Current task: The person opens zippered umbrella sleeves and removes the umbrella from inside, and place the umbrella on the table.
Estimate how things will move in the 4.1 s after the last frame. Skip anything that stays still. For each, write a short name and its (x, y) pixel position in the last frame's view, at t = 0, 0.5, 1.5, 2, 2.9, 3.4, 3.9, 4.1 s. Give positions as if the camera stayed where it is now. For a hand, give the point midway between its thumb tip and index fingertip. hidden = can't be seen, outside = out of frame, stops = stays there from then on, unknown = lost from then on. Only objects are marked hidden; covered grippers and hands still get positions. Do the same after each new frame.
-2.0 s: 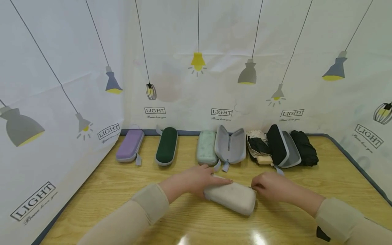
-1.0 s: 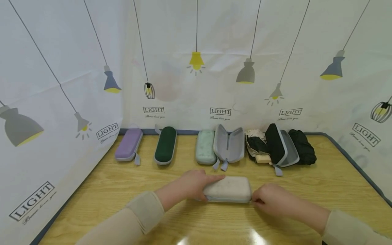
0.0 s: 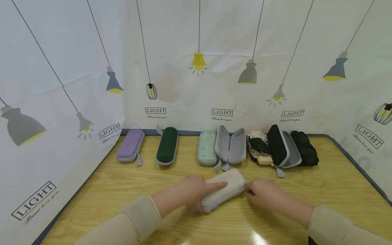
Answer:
cream zippered umbrella case: (222, 191) (225, 191) (229, 190) (233, 191) (234, 189) (234, 189) stops
left hand: (216, 195) (220, 197) (223, 197) (229, 197) (222, 184) (221, 189) (223, 191) (223, 193)
right hand: (247, 191) (237, 198) (234, 202) (237, 190) (224, 196) (225, 208) (235, 209) (237, 207)

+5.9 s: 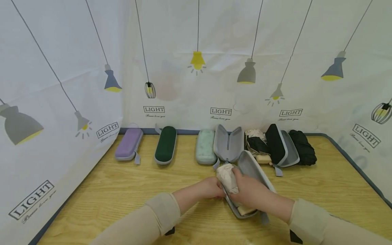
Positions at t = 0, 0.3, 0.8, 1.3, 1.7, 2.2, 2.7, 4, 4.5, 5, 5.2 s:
cream zippered umbrella case: (249, 186) (249, 187) (242, 190) (244, 187) (244, 187) (247, 190) (258, 193) (310, 196) (321, 190) stops
cream folded umbrella: (235, 189) (236, 190) (250, 177) (271, 175) (272, 185) (273, 184) (282, 185) (333, 186) (341, 184) (349, 182) (353, 185)
left hand: (222, 194) (223, 195) (227, 184) (228, 179) (229, 179) (232, 181) (241, 185) (285, 190) (291, 188) (294, 187) (295, 186)
right hand: (229, 178) (231, 179) (245, 165) (267, 166) (267, 174) (261, 177) (271, 184) (323, 187) unknown

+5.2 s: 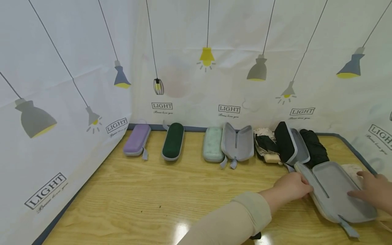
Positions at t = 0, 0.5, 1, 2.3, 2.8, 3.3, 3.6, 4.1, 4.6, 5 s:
mint green zippered umbrella case: (213, 144) (213, 144) (213, 144) (214, 144) (212, 149) (213, 154) (214, 158) (216, 166) stops
left hand: (305, 188) (291, 178) (259, 166) (214, 153) (209, 155) (208, 160) (210, 164) (214, 175) (214, 169) (214, 157)
right hand: (350, 181) (315, 168) (270, 157) (225, 159) (219, 164) (218, 177) (225, 181) (229, 183) stops

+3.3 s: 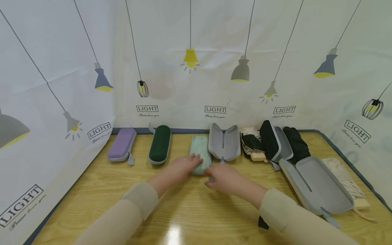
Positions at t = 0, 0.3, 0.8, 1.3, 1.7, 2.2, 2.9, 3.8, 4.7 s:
mint green zippered umbrella case: (200, 155) (201, 159) (203, 167) (203, 168) (204, 169) (204, 172) (207, 179) (208, 183) (212, 183)
left hand: (196, 162) (197, 166) (202, 176) (202, 170) (202, 158) (200, 159) (198, 167) (197, 172) (198, 177)
right hand: (206, 178) (213, 181) (217, 183) (216, 184) (217, 183) (219, 184) (226, 182) (229, 180) (238, 186)

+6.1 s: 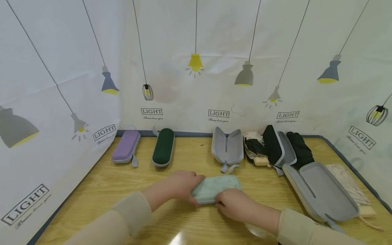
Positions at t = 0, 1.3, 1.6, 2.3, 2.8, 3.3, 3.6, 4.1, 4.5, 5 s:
mint green zippered umbrella case: (216, 189) (191, 184) (191, 184) (196, 185) (199, 186) (209, 186) (211, 187) (210, 190) (205, 191) (201, 193)
left hand: (202, 188) (181, 177) (181, 180) (186, 185) (192, 178) (201, 171) (210, 171) (209, 172) (198, 172) (187, 180)
right hand: (216, 203) (200, 191) (204, 191) (198, 208) (209, 206) (228, 199) (231, 199) (233, 198) (231, 193) (229, 187)

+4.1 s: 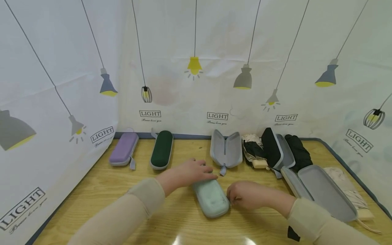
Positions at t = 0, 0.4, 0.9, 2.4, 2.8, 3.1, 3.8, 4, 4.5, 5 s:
mint green zippered umbrella case: (209, 193) (204, 194) (200, 196) (192, 190) (191, 190) (192, 189) (193, 188) (191, 187) (190, 184) (190, 182)
left hand: (208, 174) (197, 175) (185, 183) (178, 191) (176, 199) (178, 200) (182, 199) (184, 190) (178, 181) (181, 181)
right hand: (232, 200) (230, 195) (228, 190) (209, 197) (202, 197) (198, 198) (196, 199) (195, 195) (194, 188) (193, 183)

